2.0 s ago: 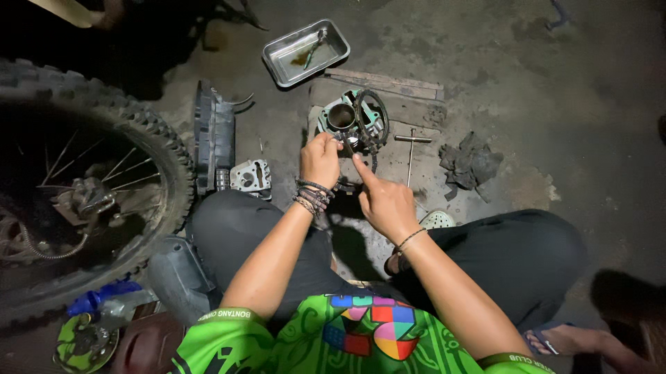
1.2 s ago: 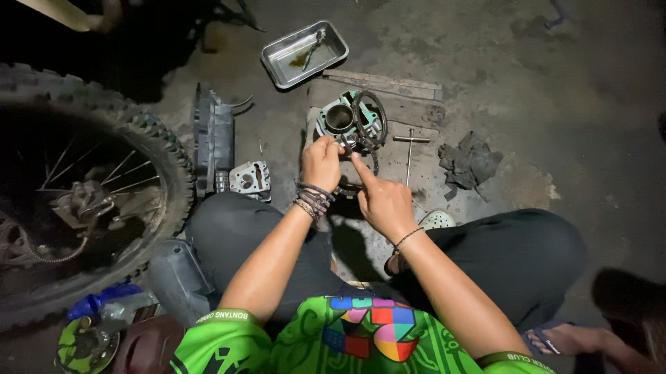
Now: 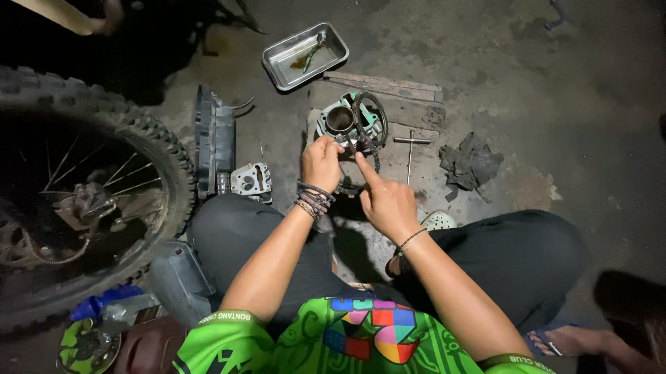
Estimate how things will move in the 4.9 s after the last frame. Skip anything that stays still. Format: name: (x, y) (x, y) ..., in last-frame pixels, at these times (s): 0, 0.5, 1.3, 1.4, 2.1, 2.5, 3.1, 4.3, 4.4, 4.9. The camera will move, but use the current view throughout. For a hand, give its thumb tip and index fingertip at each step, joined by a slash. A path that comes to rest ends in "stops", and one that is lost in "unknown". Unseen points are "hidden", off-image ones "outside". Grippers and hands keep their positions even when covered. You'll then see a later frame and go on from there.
toothed clutch friction plate ring: (351, 167) (351, 167) (351, 160) (349, 155) (382, 121) (384, 134) (376, 145) (323, 99) stops
orange hacksaw blade: (385, 199) (398, 201) (396, 195) (399, 193) (403, 179) (420, 162) (421, 158) (401, 179) (401, 180) (401, 187)
left hand: (332, 146)/(341, 151) (328, 144)/(340, 149) (323, 135)/(337, 141) (318, 133)/(333, 137) (362, 147)/(367, 135) (357, 152)/(362, 150) (362, 151)/(369, 168) (320, 126)/(322, 113) stops
right hand: (371, 192)/(357, 156) (386, 175)/(388, 135) (383, 175)/(383, 137) (391, 170)/(396, 132) (406, 149)/(428, 125) (411, 147)/(442, 104) (410, 150)/(439, 116) (385, 172)/(373, 159) (389, 172)/(374, 150) (380, 178)/(360, 150)

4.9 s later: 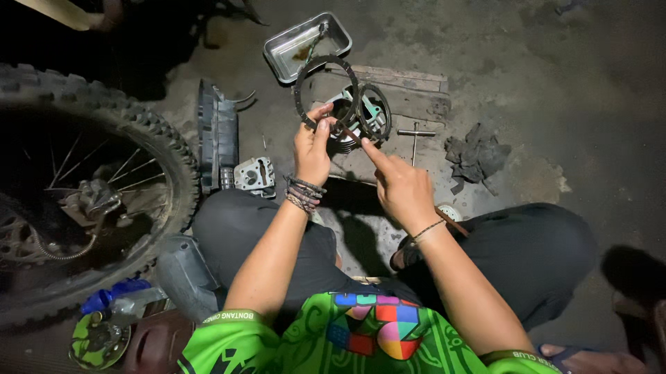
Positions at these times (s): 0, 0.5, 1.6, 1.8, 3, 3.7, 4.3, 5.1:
toothed clutch friction plate ring: (327, 93) (324, 92) (317, 90) (314, 89) (329, 96) (332, 99) stops
orange hacksaw blade: (404, 182) (399, 179) (400, 183) (400, 176) (390, 178) (389, 186) stops
right hand: (383, 172)/(362, 144) (380, 173)/(360, 144) (380, 181)/(356, 149) (391, 174)/(374, 136) (378, 178)/(361, 142) (377, 176)/(358, 144) stops

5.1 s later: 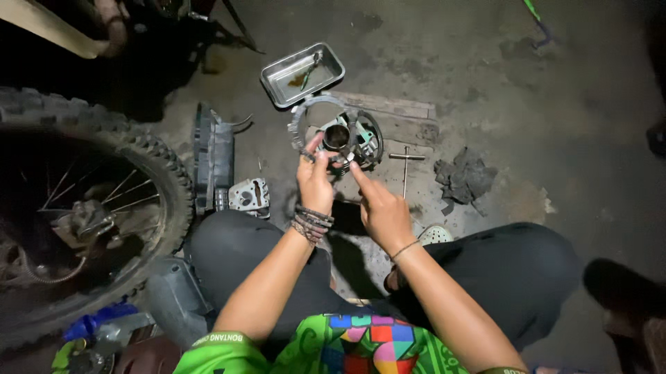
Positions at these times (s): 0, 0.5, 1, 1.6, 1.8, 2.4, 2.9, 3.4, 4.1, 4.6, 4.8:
toothed clutch friction plate ring: (324, 128) (328, 128) (321, 126) (327, 127) (341, 133) (344, 134) (329, 123) (335, 128) (331, 130) (325, 128) (320, 127)
left hand: (321, 151)/(318, 135) (327, 154)/(322, 136) (328, 157)/(324, 138) (322, 152)/(317, 132) (332, 157)/(326, 137) (337, 157)/(332, 137) (322, 148)/(318, 129) (329, 153)/(323, 132) (328, 153)/(322, 134) (324, 154)/(318, 135) (315, 152)/(308, 133)

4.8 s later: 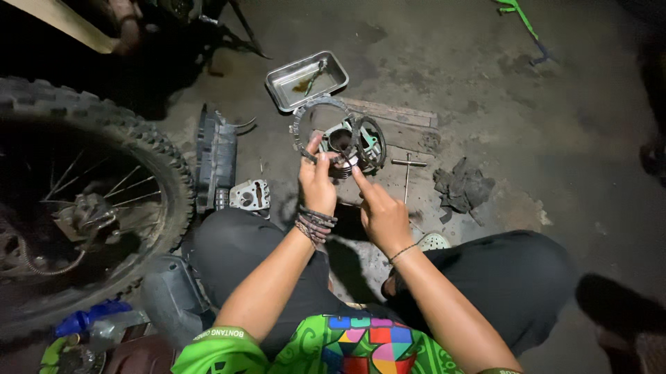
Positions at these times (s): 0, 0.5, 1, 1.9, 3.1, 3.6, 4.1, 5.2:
toothed clutch friction plate ring: (326, 130) (333, 136) (325, 131) (324, 129) (336, 136) (342, 137) (324, 129) (322, 128)
left hand: (320, 154)/(314, 136) (330, 161)/(324, 143) (321, 156)/(315, 138) (320, 154)/(309, 136) (332, 161)/(325, 143) (339, 160)/(331, 139) (320, 152)/(312, 132) (322, 152)/(313, 132)

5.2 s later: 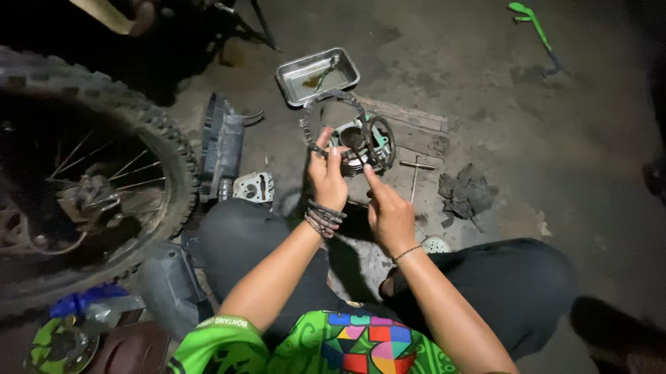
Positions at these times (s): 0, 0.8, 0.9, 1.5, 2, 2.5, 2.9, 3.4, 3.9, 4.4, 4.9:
toothed clutch friction plate ring: (335, 125) (341, 115) (349, 119) (351, 124) (346, 124) (351, 126) (349, 126) (345, 127) (325, 126) (353, 125) (382, 156)
orange hacksaw blade: (388, 209) (407, 197) (410, 200) (396, 207) (392, 211) (390, 209) (390, 209) (390, 209) (384, 212) (411, 187) (415, 194)
left hand: (333, 148)/(325, 128) (331, 141)/(328, 119) (335, 142)/(333, 119) (340, 148)/(338, 127) (337, 149)/(333, 129) (341, 151)/(336, 130) (341, 150)/(337, 129) (351, 159)/(344, 137) (326, 148)/(317, 129) (335, 146)/(332, 124) (363, 165)/(376, 165)
right hand: (379, 199)/(365, 170) (401, 192)/(393, 164) (402, 193)/(400, 166) (387, 202)/(379, 167) (382, 199)/(369, 171) (380, 200)/(367, 169) (379, 198)/(366, 169) (380, 198)/(366, 169) (374, 205)/(358, 174) (409, 177)/(425, 149) (412, 175)/(441, 148)

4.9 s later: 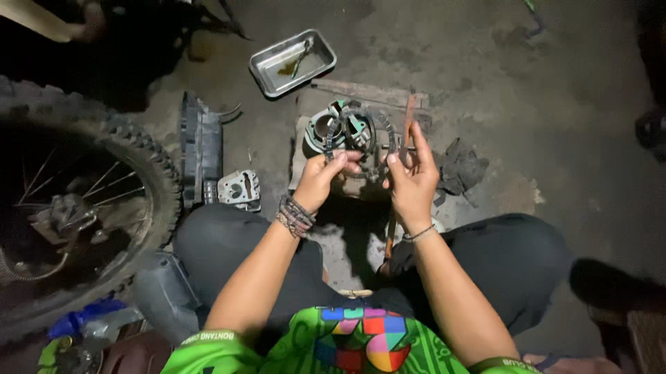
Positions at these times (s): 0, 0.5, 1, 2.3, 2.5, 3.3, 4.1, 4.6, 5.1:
toothed clutch friction plate ring: (361, 140) (328, 125) (316, 117) (325, 124) (314, 118) (324, 117) (328, 119) (295, 103) (302, 106)
left hand: (343, 152)/(357, 150) (330, 141)/(341, 151) (322, 137)/(331, 146) (331, 143)/(340, 151) (321, 136)/(331, 144) (331, 139)/(340, 144) (333, 142)/(341, 148) (303, 127)/(312, 130) (309, 129)/(318, 133)
right hand: (395, 157)/(422, 126) (392, 163)/(388, 133) (379, 177)/(357, 152) (377, 175)/(354, 150) (379, 174)/(355, 151) (381, 173)/(359, 150) (381, 171)/(358, 150) (387, 172)/(367, 153) (386, 175)/(362, 155)

